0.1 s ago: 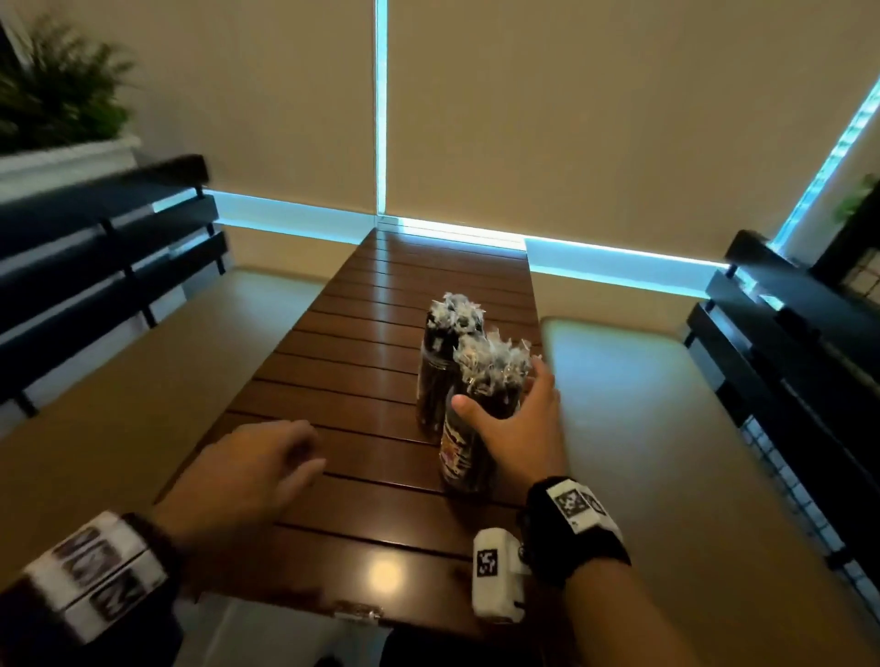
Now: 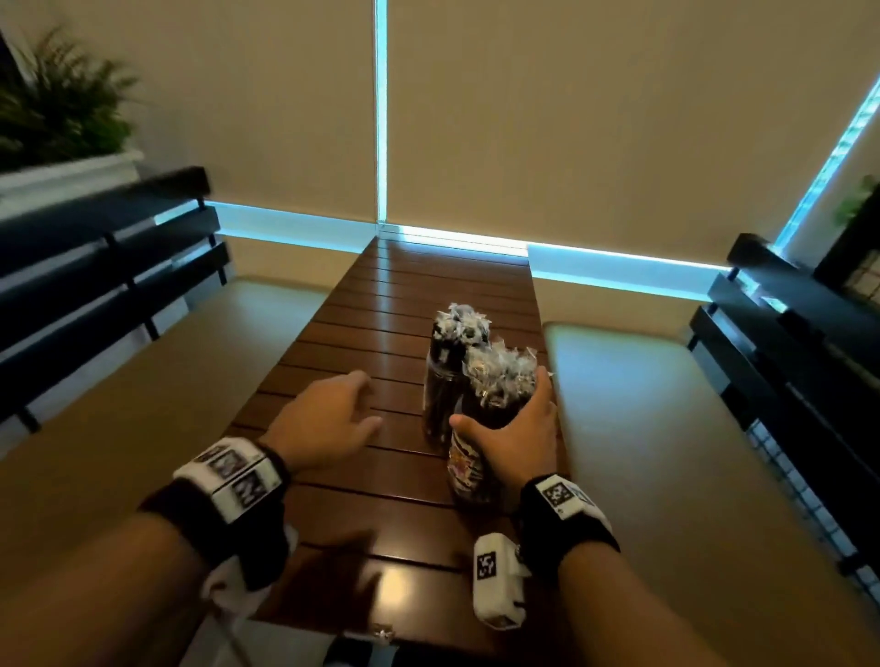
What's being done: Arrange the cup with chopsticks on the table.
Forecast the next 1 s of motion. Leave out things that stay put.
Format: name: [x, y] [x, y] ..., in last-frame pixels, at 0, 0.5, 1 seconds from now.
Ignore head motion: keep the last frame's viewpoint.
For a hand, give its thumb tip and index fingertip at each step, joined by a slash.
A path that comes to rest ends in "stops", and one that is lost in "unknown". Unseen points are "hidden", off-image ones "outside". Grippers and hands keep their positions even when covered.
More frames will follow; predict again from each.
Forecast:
orange-labeled cup of wrapped chopsticks: [487, 426] [495, 409] [459, 341]
clear cup of wrapped dark chopsticks: [451, 375] [458, 362] [394, 330]
left hand: [387, 418]/[378, 387] [481, 372]/[452, 335] [413, 331]/[383, 311]
right hand: [453, 416]/[543, 363] [469, 411]/[519, 388] [440, 341]/[481, 328]

